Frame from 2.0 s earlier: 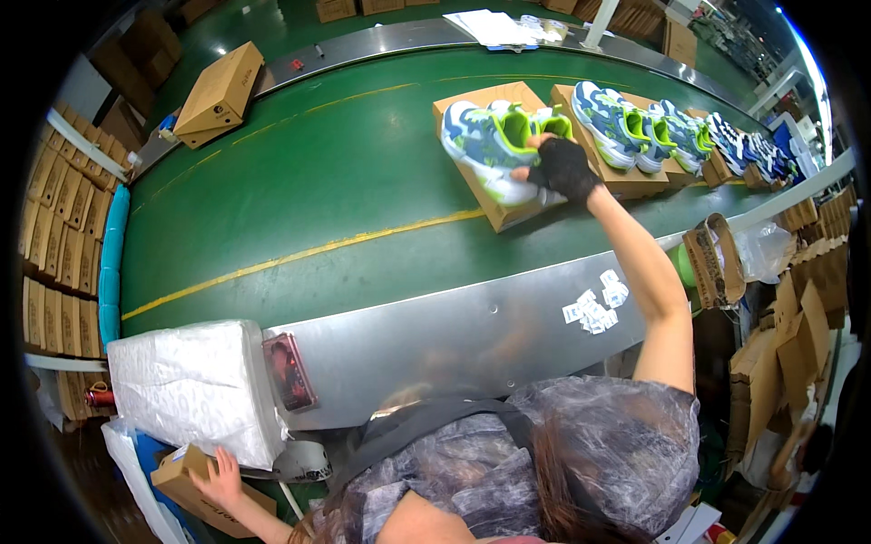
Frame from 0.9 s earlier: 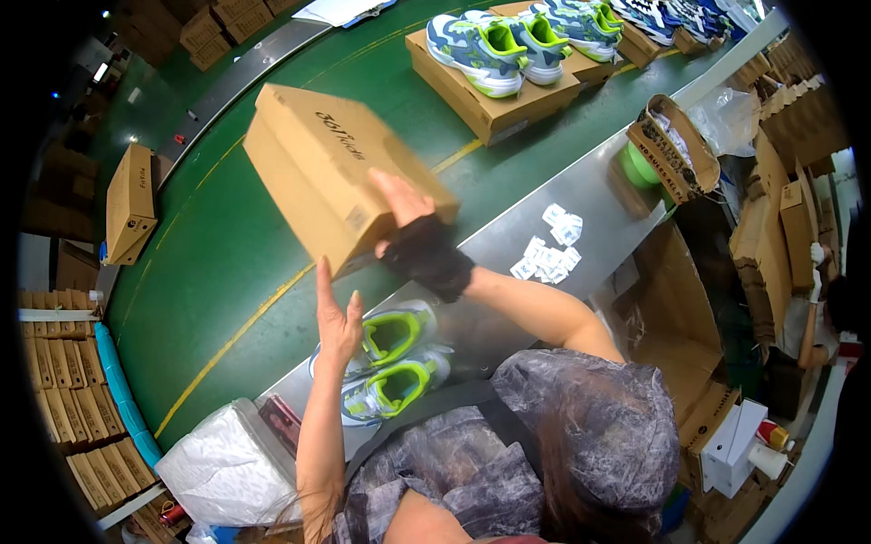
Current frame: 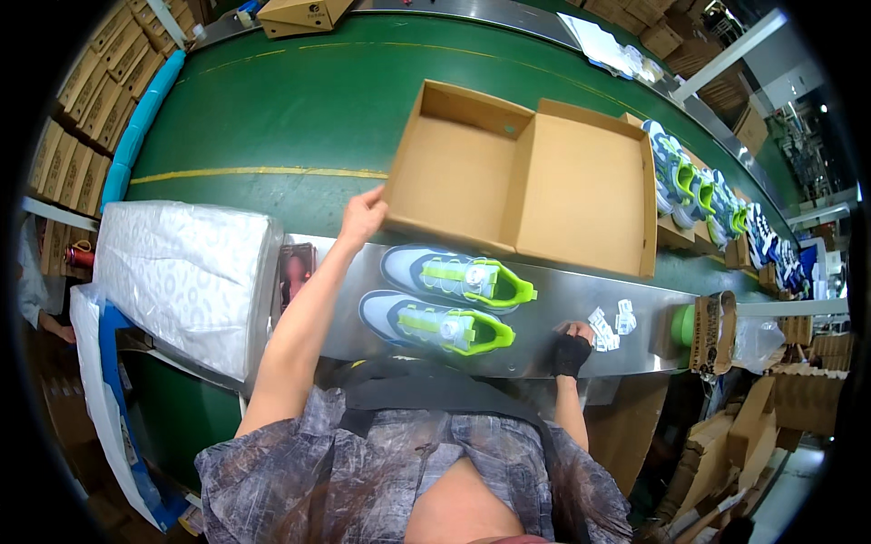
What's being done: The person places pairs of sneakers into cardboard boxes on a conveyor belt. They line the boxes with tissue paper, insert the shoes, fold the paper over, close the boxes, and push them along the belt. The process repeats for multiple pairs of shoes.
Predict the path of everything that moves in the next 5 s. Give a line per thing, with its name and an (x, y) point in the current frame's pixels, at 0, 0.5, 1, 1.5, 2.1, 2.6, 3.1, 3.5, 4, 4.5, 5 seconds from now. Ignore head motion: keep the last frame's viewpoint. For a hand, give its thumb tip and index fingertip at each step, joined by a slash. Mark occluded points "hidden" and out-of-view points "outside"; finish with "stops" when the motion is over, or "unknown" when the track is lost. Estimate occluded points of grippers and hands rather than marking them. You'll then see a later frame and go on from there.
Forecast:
brown 361 kids shoebox: (490, 177) (472, 177) (464, 175) (404, 165) stops
light blue and lime sneaker: (435, 324) (435, 324) (435, 324) (435, 324) (435, 324) (435, 324) (410, 249) (412, 180) hidden hidden hidden
light blue and lime sneaker: (457, 277) (457, 277) (457, 277) (457, 277) (457, 277) (457, 277) (457, 277) (457, 277) (457, 277) (453, 267) (409, 146)
white patterned tissue sheet: hidden (190, 278) (181, 286) (232, 196) (474, 146) (477, 156) (467, 152) (452, 122) (431, 153) (403, 120) (403, 120)
left hand: (384, 204)/(386, 184) (303, 226)/(301, 214) (198, 283)/(197, 281) (238, 143)/(251, 147) (388, 194)/(381, 157) (326, 182)/(334, 191) (311, 184)/(312, 188) (373, 137)/(381, 139) (400, 207)/(397, 170) (416, 284)/(422, 239) (392, 134)/(402, 155)
right hand: (575, 324)/(580, 322) (459, 239)/(461, 219) (445, 240)/(439, 229) (361, 268)/(374, 196) (682, 225)/(688, 236) (589, 270)/(610, 259) (468, 272)/(473, 259) (392, 185)/(401, 180) (540, 253)/(553, 243) (496, 290)/(500, 259) (469, 293)/(479, 265)

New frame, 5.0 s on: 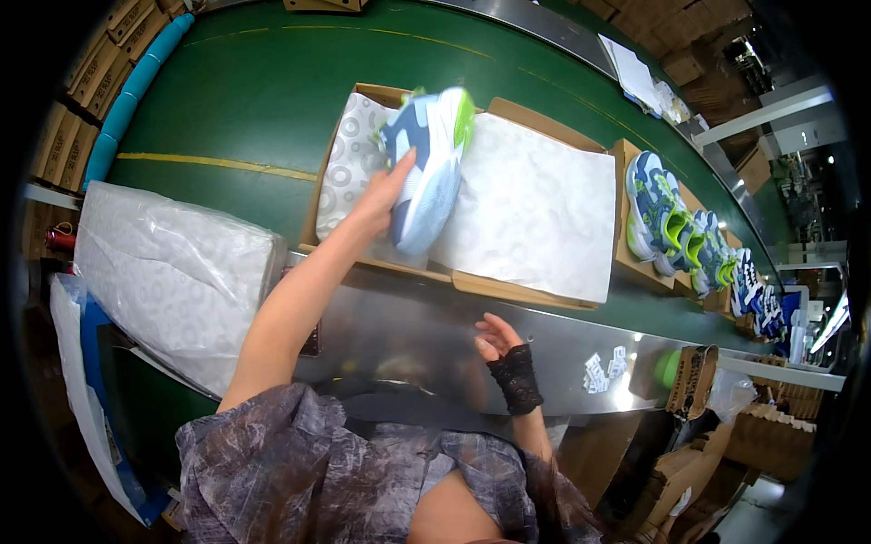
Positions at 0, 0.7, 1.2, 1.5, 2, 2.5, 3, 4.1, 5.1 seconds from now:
brown 361 kids shoebox: (429, 197) (411, 172) (391, 192) (217, 249) (149, 413) (214, 463) (214, 463) hidden hidden
brown 361 kids shoebox: (637, 238) (637, 238) (637, 238) (637, 238) (637, 238) (637, 238) (637, 238) (637, 238) (580, 211)
light blue and lime sneaker: (652, 215) (652, 215) (652, 215) (652, 215) (652, 215) (652, 215) (652, 215) (631, 226) (458, 378)
light blue and lime sneaker: (678, 234) (678, 234) (678, 234) (678, 234) (678, 234) (678, 234) (678, 234) (640, 183) (473, 331)
left hand: (415, 160)/(420, 179) (348, 183)/(355, 182) (317, 161)/(354, 170) (162, 241)/(204, 219) (148, 424)/(168, 409) (318, 293)/(330, 291) (458, 329)/(456, 321) (445, 360)/(444, 350) (503, 275)/(500, 253)
right hand: (478, 344)/(489, 313) (461, 270)/(444, 240) (525, 236)/(542, 181) (500, 290)/(518, 267) (489, 326)/(502, 306) (473, 336)/(486, 323) (589, 349)/(590, 348) (636, 207)/(646, 197) (571, 267)/(593, 232)

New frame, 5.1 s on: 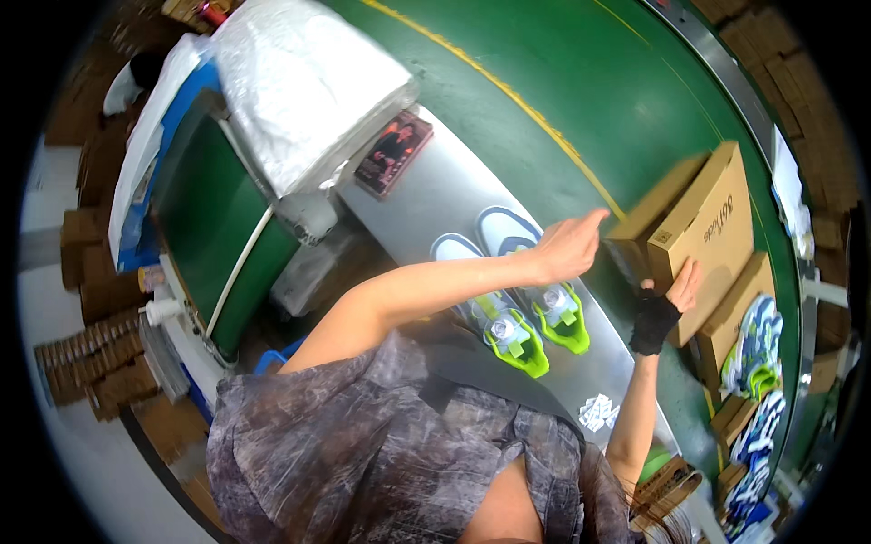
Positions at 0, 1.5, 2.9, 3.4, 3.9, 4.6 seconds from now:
brown 361 kids shoebox: (691, 238) (609, 185) (633, 108) stops
light blue and lime sneaker: (490, 310) (490, 310) (490, 310) (484, 294) (573, 130) hidden
white patterned tissue sheet: hidden (292, 95) (583, 175) (607, 174) (610, 141) (589, 158)
left hand: (595, 235)/(604, 215) (316, 105)/(311, 106) (470, 64)/(448, 66) (479, 25)/(471, 23) outside/(523, 2) (536, 158)/(556, 120)
right hand: (655, 283)/(693, 260) (561, 230)/(556, 201) (686, 388)/(676, 399) (496, 336)/(543, 317) (602, 143)/(598, 154) (637, 323)/(660, 326)

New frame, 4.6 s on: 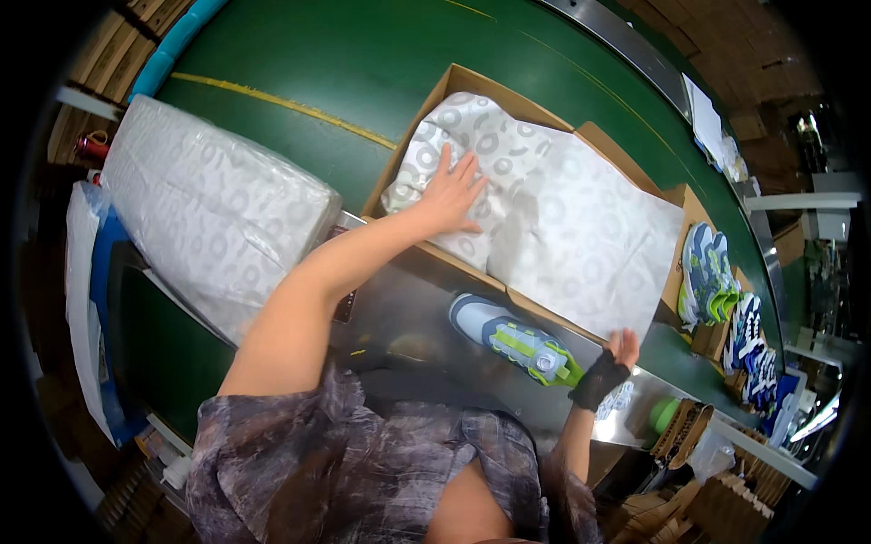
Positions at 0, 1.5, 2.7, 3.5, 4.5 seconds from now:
brown 361 kids shoebox: (497, 197) (524, 198) (533, 196) (128, 315) hidden
white patterned tissue sheet: (531, 211) (549, 192) hidden hidden hidden
left hand: (480, 226)/(489, 181) (419, 210)/(407, 204) (482, 177)/(484, 182) (135, 368)/(157, 339) (416, 290)/(419, 284)
right hand: (614, 342)/(632, 333) (564, 293)/(566, 281) (556, 302)/(552, 262) (519, 351)/(540, 335) (594, 400)/(602, 397)

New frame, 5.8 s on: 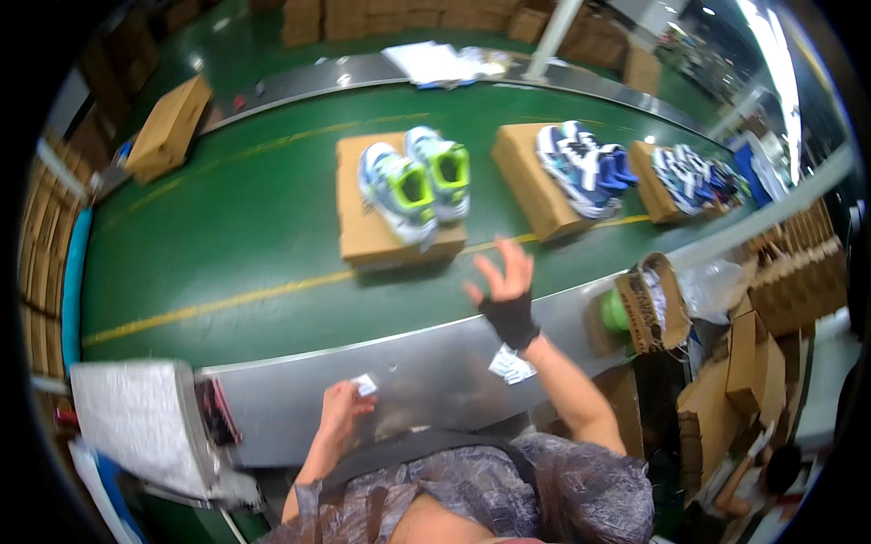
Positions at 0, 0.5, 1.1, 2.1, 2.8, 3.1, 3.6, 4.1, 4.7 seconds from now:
brown 361 kids shoebox: (395, 211) (395, 211) (362, 215) (325, 266) (317, 272) (306, 272) (239, 285) stops
light blue and lime sneaker: (396, 194) (372, 211) (327, 432) (327, 432) (327, 432) (327, 432) (327, 432) (327, 432) (323, 427)
light blue and lime sneaker: (438, 173) (411, 167) (320, 388) stops
small white desiccant packet: (365, 385) (317, 401) (329, 348) hidden (276, 328) hidden hidden hidden hidden
white patterned tissue sheet: hidden hidden hidden hidden (152, 426) (128, 445) (196, 301) (316, 246) (331, 264)
left hand: (355, 385)/(365, 387) (301, 404)/(312, 404) (319, 355)/(325, 365) (280, 326)/(273, 326) (156, 435)/(155, 433) (105, 404)/(110, 403) (276, 277)/(255, 243) (214, 321)/(189, 311) (233, 315)/(239, 314)
right hand: (470, 286)/(481, 261) (402, 231)/(418, 210) (366, 282)/(350, 255) (467, 278)/(451, 284) (336, 336)/(323, 317) (329, 345)/(306, 316) (303, 268)/(314, 211) (523, 245)/(532, 249) (363, 445)/(360, 422)

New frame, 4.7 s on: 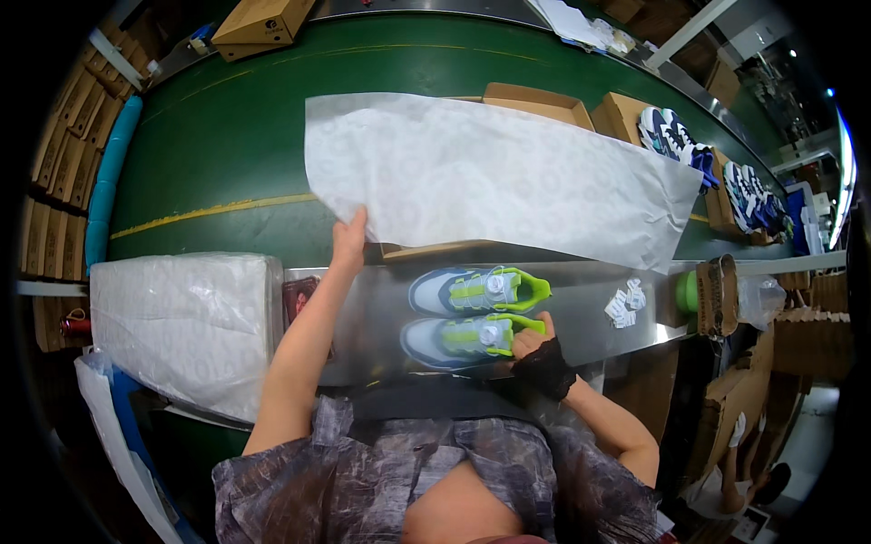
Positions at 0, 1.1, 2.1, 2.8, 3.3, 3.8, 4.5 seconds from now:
brown 361 kids shoebox: (470, 177) (470, 177) (398, 166) (418, 172) (445, 222) (112, 316) hidden
light blue and lime sneaker: (479, 291) (479, 291) (361, 153) hidden hidden hidden hidden
white patterned tissue sheet: (490, 177) (472, 174) (387, 178) hidden hidden hidden hidden
pair of navy and white sneakers: (675, 147) (675, 147) (675, 147) (675, 147) (675, 147) (675, 147) (672, 166)
left hand: (357, 207)/(357, 207) (416, 236)/(412, 210) (354, 172)/(371, 173) (353, 195)/(355, 191) (332, 231)/(363, 223) (192, 351)/(190, 334) (345, 326)/(343, 297)
right hand: (500, 364)/(505, 339) (543, 226)/(562, 208) (486, 251)/(482, 244) (452, 253)/(445, 223) (505, 297)/(512, 255) (576, 252)/(595, 228) (640, 204)/(646, 186)

